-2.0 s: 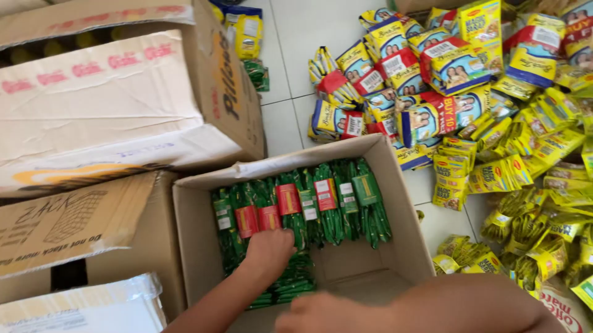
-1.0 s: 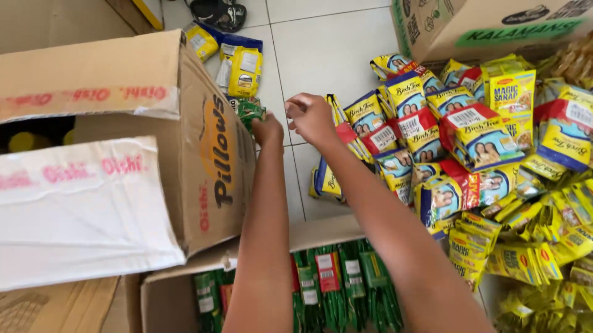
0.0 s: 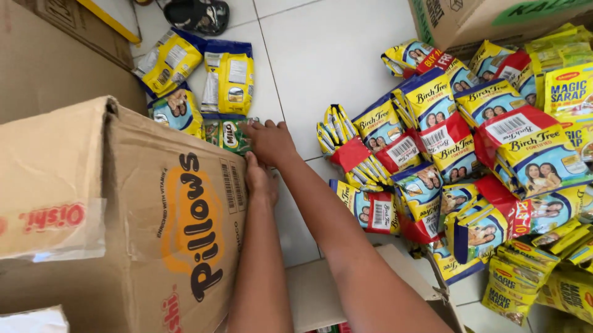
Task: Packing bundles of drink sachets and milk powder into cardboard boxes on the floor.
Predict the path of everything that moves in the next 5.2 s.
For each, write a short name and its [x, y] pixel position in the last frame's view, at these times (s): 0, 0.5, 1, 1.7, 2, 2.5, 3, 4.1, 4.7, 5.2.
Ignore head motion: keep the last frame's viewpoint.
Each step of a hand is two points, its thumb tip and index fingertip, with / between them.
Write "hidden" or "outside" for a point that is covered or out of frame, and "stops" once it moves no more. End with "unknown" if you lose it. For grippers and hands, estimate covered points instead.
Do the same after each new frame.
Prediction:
green Milo sachet bundle: [229, 134] [232, 130] [243, 136] [253, 145] [277, 164] [315, 223] outside outside outside outside
left hand: [246, 154]/[257, 146] [258, 155]/[266, 149] [264, 158]/[268, 152] [278, 157]/[282, 154] [262, 151]/[284, 148] [284, 149]/[297, 149] [310, 268]/[318, 248] outside outside/[263, 321] [211, 315]/[210, 309]
right hand: [251, 148]/[243, 129] [258, 147]/[251, 124] [265, 138]/[272, 130] [281, 146]/[287, 144] [295, 150]/[301, 145] [362, 207]/[355, 180] [470, 331]/[447, 261] outside outside outside

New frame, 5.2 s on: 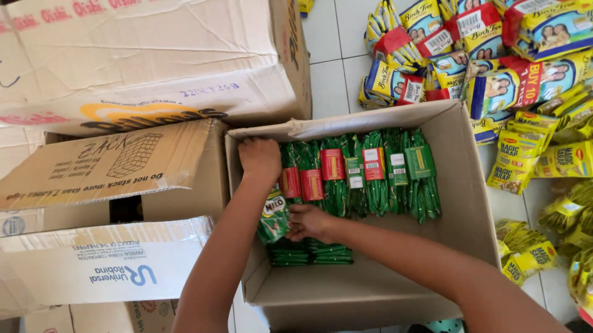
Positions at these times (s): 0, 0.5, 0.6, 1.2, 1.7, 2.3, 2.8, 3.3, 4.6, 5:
green Milo sachet bundle: [272, 211] [268, 201] [268, 200] [278, 189] [275, 196] [279, 173] stops
Birch Tree milk sachet bundle with red promo band: [528, 85] [528, 85] [528, 85] [528, 85] [528, 85] [528, 85] [524, 95] [521, 98] [520, 186] [422, 232]
left hand: [269, 154]/[267, 154] [266, 145]/[263, 145] [268, 147]/[265, 147] [271, 153]/[269, 154] [300, 148]/[295, 152] [533, 101]/[526, 73] [487, 102]/[468, 94] [491, 105]/[481, 94] [442, 211]/[434, 178] [373, 259]/[367, 226]
right hand: [290, 217]/[286, 219] [274, 217]/[280, 211] [276, 220]/[283, 207] [281, 227]/[273, 198] [311, 214]/[298, 177] outside outside outside outside [504, 246]/[487, 182]

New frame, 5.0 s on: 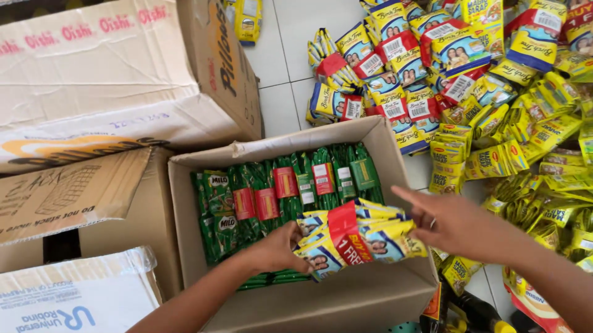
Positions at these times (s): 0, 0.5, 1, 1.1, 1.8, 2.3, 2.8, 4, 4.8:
Birch Tree milk sachet bundle with red promo band: [350, 236] [349, 249] [356, 245] [353, 246] [351, 249] [350, 250] [350, 249] [358, 243] [358, 243]
Birch Tree milk sachet bundle with red barcode band: [393, 109] [393, 109] [393, 109] [393, 109] [393, 109] [393, 109] [393, 109] [398, 111] [413, 111]
left hand: [310, 269]/[307, 238] [315, 281]/[310, 245] [323, 276]/[321, 249] [322, 273]/[317, 249] [324, 256]/[327, 242] [326, 256]/[327, 246] [331, 257]/[328, 240] [398, 79]/[382, 75] [411, 76]/[400, 70]
right hand: [407, 236]/[387, 181] [395, 261]/[378, 211] [393, 255]/[384, 247] [390, 250]/[381, 240] [376, 238]/[376, 238] [373, 238]/[375, 241] [375, 222]/[377, 212] [417, 153]/[410, 158] [424, 153]/[419, 157]

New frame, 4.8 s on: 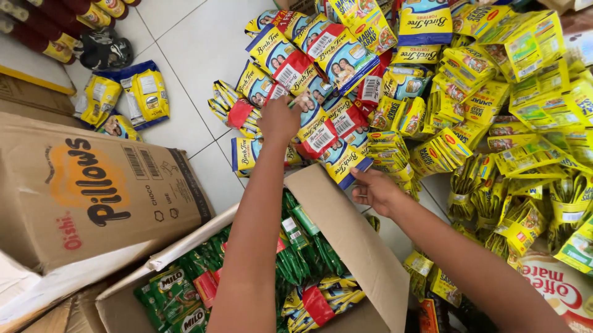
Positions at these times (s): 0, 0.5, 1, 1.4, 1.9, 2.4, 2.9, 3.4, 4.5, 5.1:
Birch Tree milk sachet bundle with red barcode band: [321, 139] [323, 130] [326, 121] [330, 103] [331, 108] [333, 103] [328, 81] [318, 77] [270, 143] [253, 175]
left hand: [301, 107]/[290, 103] [299, 94]/[290, 92] [291, 89]/[285, 95] [300, 55]/[295, 67] [282, 83]/[282, 92] [302, 87]/[288, 94] [316, 102]/[298, 89] [284, 110]/[266, 86] [202, 215]/[184, 203] [173, 225]/[178, 223]
right hand: [354, 171]/[352, 175] [364, 154]/[364, 160] [377, 138]/[377, 145] [385, 125]/[384, 134] [390, 124]/[387, 126] [369, 122]/[359, 121] [371, 109]/[348, 106] [357, 133]/[341, 116] [296, 195]/[290, 162] [275, 243]/[269, 195]

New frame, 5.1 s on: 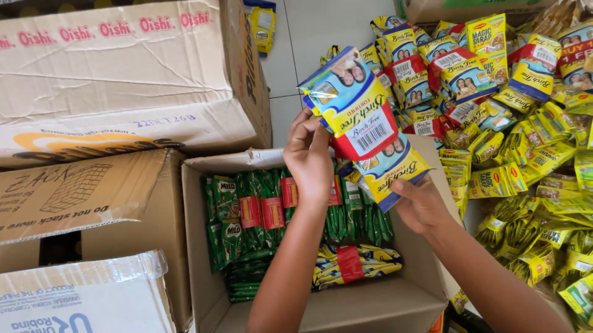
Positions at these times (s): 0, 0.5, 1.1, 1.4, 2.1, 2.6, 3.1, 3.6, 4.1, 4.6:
Birch Tree milk sachet bundle with red barcode band: [366, 132] [380, 136] [357, 150] [353, 165] [371, 203] [383, 197] [379, 197] [377, 195] [376, 197] [390, 190]
left hand: [322, 123]/[327, 124] [344, 130]/[346, 125] [314, 131]/[323, 131] [313, 146]/[318, 142] [352, 202]/[351, 197] [364, 195]/[359, 184] [372, 225]/[354, 188] [374, 233]/[355, 190] [368, 233]/[355, 190] [432, 143]/[433, 109]
right hand: [396, 181]/[392, 148] [401, 179]/[396, 148] [406, 196]/[405, 142] [396, 217]/[382, 159] [384, 250]/[401, 194] [377, 247]/[400, 199] [381, 260]/[393, 217] [383, 248]/[388, 223] [387, 247]/[384, 222] [466, 149]/[474, 127]

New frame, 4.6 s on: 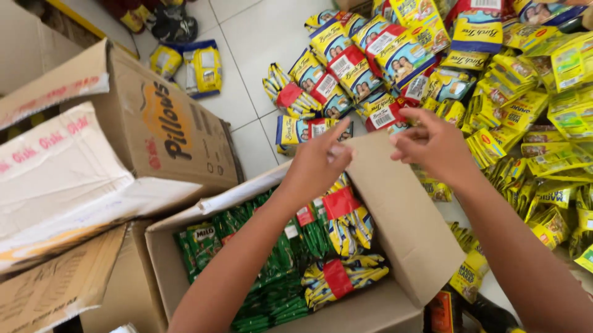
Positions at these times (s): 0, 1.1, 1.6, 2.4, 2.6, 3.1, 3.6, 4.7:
Birch Tree milk sachet bundle with red barcode band: [385, 46] [382, 53] [383, 59] [346, 80] [313, 125] [294, 229] [313, 224] [312, 221]
left hand: [352, 153]/[345, 119] [389, 66]/[383, 73] [388, 82]/[374, 86] [344, 121]/[334, 121] [314, 161]/[314, 167] [308, 254]/[301, 256] [327, 243]/[321, 247] [329, 232]/[319, 221]
right hand: [393, 144]/[398, 117] [424, 66]/[398, 79] [413, 81]/[400, 86] [384, 136]/[381, 101] [359, 192]/[360, 139] [336, 292]/[324, 222] [342, 277]/[336, 225] [335, 237]/[325, 196]

